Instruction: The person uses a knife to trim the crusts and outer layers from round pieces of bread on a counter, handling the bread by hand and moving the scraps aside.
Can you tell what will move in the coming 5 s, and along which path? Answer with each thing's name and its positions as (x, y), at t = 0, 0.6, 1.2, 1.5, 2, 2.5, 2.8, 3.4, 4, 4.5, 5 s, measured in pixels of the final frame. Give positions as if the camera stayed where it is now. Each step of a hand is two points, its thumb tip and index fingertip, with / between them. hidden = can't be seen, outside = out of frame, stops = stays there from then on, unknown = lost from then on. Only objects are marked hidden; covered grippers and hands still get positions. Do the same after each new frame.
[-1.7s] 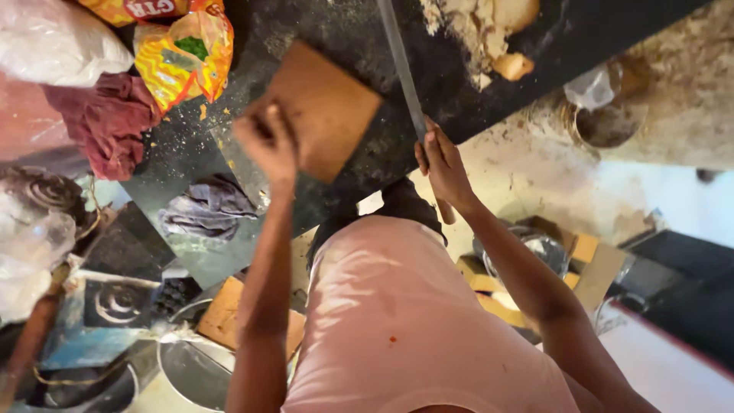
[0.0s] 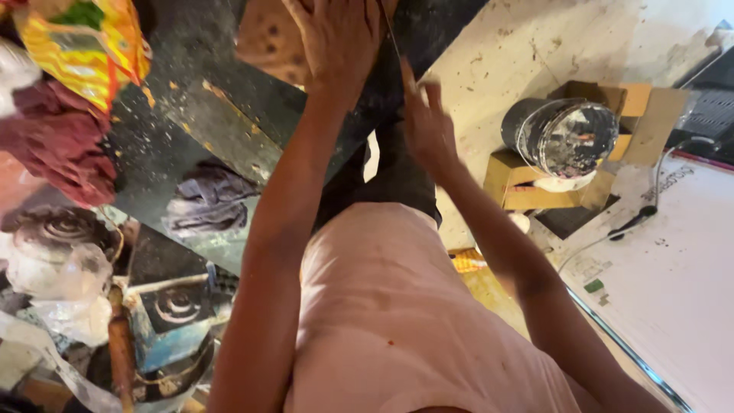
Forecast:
brown-crusted bread slab: hidden (301, 35) (300, 34) (299, 33) (295, 30) (290, 40) (293, 48) (296, 43) (275, 59) (257, 71) (246, 93)
long knife with wooden handle: (397, 48) (418, 5) (372, 48) (369, 43) (366, 26) outside (370, 22) (347, 16) (360, 52) (364, 36) (375, 62)
pale bread corner offcut: hidden hidden hidden hidden hidden hidden hidden hidden hidden (258, 19) (292, 113)
right hand: (412, 108)/(407, 67) (427, 61)/(427, 20) (407, 113)/(389, 71) (403, 109)/(384, 66) (400, 101)/(387, 65) (410, 61)/(402, 18) (411, 91)/(393, 56) (413, 79)/(380, 47) (404, 98)/(376, 67) (413, 105)/(390, 75) (444, 132)/(424, 107)

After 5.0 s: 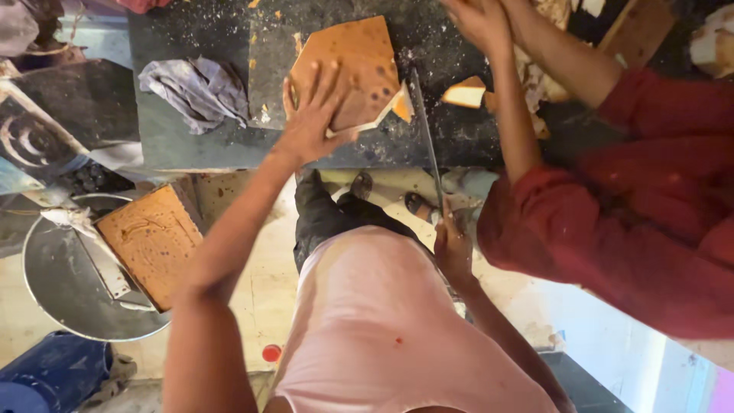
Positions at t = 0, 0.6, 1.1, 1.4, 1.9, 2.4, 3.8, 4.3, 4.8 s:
brown-crusted bread slab: (344, 76) (349, 79) (353, 83) (354, 82) (355, 83) (353, 84) (414, 69) stops
long knife with wooden handle: (429, 147) (411, 94) (404, 85) (406, 86) (415, 94) (432, 95) (495, 94) stops
bread wedge offcut: hidden hidden hidden hidden (398, 59) (426, 54) (485, 47) stops
left hand: (354, 140)/(347, 82) (392, 78)/(368, 32) (393, 81)/(369, 39) (394, 81)/(368, 39) (393, 79)/(371, 36) (387, 76)/(367, 37) outside outside outside
right hand: (442, 221)/(446, 195) (429, 159)/(428, 128) (430, 157)/(421, 119) (440, 160)/(428, 123) (439, 154)/(429, 121) (457, 147)/(450, 121) unknown

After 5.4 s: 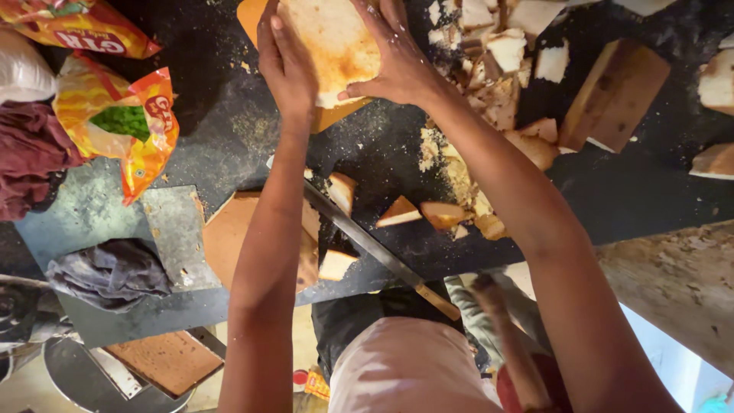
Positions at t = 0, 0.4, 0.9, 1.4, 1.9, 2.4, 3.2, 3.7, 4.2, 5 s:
brown-crusted bread slab: (262, 243) (262, 243) (262, 243) (262, 243) (262, 243) (262, 243) (262, 243) (262, 243) (237, 263) (283, 306)
long knife with wooden handle: (361, 236) (361, 236) (361, 236) (361, 236) (361, 236) (361, 236) (361, 236) (361, 236) (335, 236) (421, 260)
pale round trimmed bread: (330, 48) (335, 34) (336, 46) (343, 60) (344, 71) (350, 58) (328, 30) stops
orange square cake board: (323, 55) (338, 44) (338, 56) (340, 67) (341, 78) (346, 68) (334, 44) (326, 33) stops
pale bread corner offcut: (336, 265) (336, 265) (336, 265) (336, 265) (336, 265) (336, 265) (336, 265) (336, 265) (336, 265) (370, 261)
left hand: (274, 22)/outside outside outside (260, 73)/(291, 39) (224, 62)/(275, 25) (217, 126)/(262, 63) outside (152, 159)/(175, 120) (194, 332)/(182, 315) (371, 287)/(379, 277)
right hand: (345, 96)/outside (419, 79)/(432, 38) (405, 59)/(427, 30) (396, 35)/(377, 17) (422, 100)/(417, 48) (359, 171)/(440, 101) (326, 137)/(393, 73) (357, 205)/(369, 177) (347, 279)/(342, 258) (410, 312)/(452, 303)

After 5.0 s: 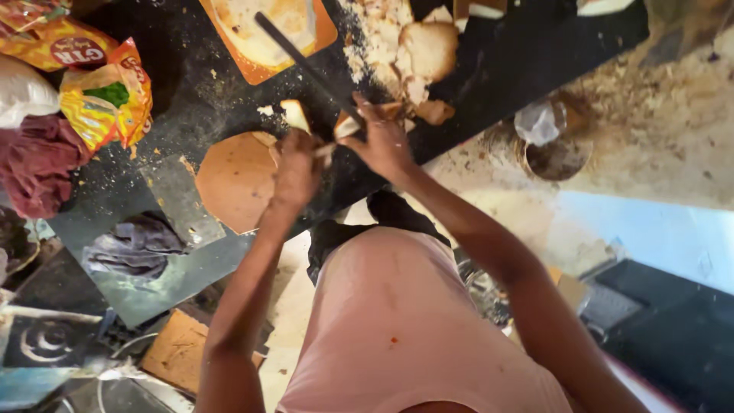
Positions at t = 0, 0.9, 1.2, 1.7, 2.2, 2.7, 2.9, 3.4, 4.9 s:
brown-crusted bread slab: (244, 181) (244, 181) (187, 219) (205, 180) (206, 168) (219, 166) (222, 163) (217, 159) (204, 173)
long knife with wooden handle: (342, 101) (441, 158) (372, 172) (260, 182) (275, 191) (277, 181) (277, 187) (273, 171) (257, 179)
triangular bread offcut: (347, 124) (401, 72) (387, 73) (387, 73) hidden hidden hidden hidden hidden
pale bread corner offcut: (321, 153) (391, 86) (354, 71) stops
bread wedge offcut: (295, 116) (386, 54) (349, 49) (349, 49) hidden hidden hidden hidden hidden
ragged pale bread strip: hidden hidden hidden hidden hidden (258, 154) (258, 154) (258, 146) (288, 97)
left hand: (320, 157)/(322, 143) (379, 73)/(355, 42) (211, 191)/(185, 178) (178, 198)/(143, 192) (228, 148)/(203, 122) (244, 149)/(227, 121) (245, 148)/(228, 122) (240, 144)/(224, 116) (233, 158)/(215, 132)
right hand: (343, 139)/(356, 88) (400, 128)/(397, 120) (350, 172)/(338, 155) (260, 207)/(256, 177) (294, 243)/(284, 220) (306, 246)/(291, 210) (306, 249)/(288, 212) (296, 233)/(288, 199) (288, 246)/(270, 207)

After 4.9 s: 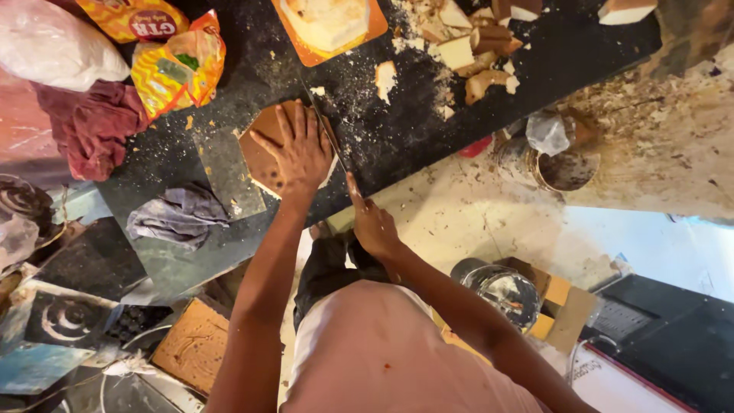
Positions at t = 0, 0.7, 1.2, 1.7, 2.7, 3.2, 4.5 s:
brown-crusted bread slab: (287, 149) (292, 140) (293, 150) (288, 149) (272, 152) (278, 160) (284, 151)
long knife with wooden handle: (341, 158) (348, 156) (355, 149) (333, 141) (329, 136) (335, 155) (344, 148)
small brown crust sliver: hidden (342, 131) (360, 139) (352, 140) stops
left hand: (324, 136)/(308, 110) (329, 130)/(319, 108) (286, 144)/(239, 130) (320, 131)/(297, 107) (253, 193)/(222, 191) (225, 161)/(209, 145) (322, 130)/(293, 104)
right hand: (364, 226)/(356, 185) (356, 225)/(361, 188) (378, 194)/(371, 162) (378, 198)/(358, 166) (345, 167)/(341, 158) (356, 186)/(350, 166) (374, 215)/(365, 181)

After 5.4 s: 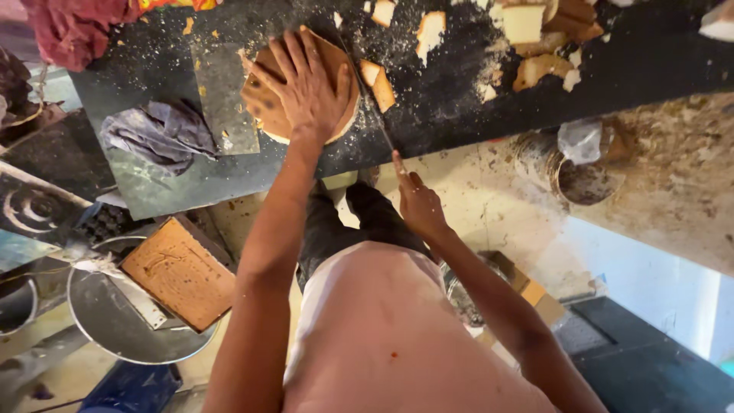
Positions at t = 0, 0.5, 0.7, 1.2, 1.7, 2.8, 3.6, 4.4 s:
brown-crusted bread slab: (300, 88) (321, 105) (322, 104) (306, 106) (306, 137) (348, 130) (349, 116) (347, 112)
long knife with wooden handle: (378, 117) (379, 105) (374, 103) (376, 137) (374, 147) (375, 100) (409, 97) (400, 115)
left hand: (345, 66)/(299, 31) (354, 91)/(321, 53) (356, 85)/(334, 51) (349, 85)/(323, 53) (345, 118)/(320, 84) (340, 136)/(306, 131) (358, 132)/(313, 96) (363, 146)/(338, 108)
right hand: (403, 188)/(400, 151) (412, 172)/(400, 136) (409, 178)/(395, 140) (395, 181)/(386, 147) (388, 187)/(384, 156) (386, 134)/(377, 125) (413, 131)/(405, 122) (402, 149)/(400, 119)

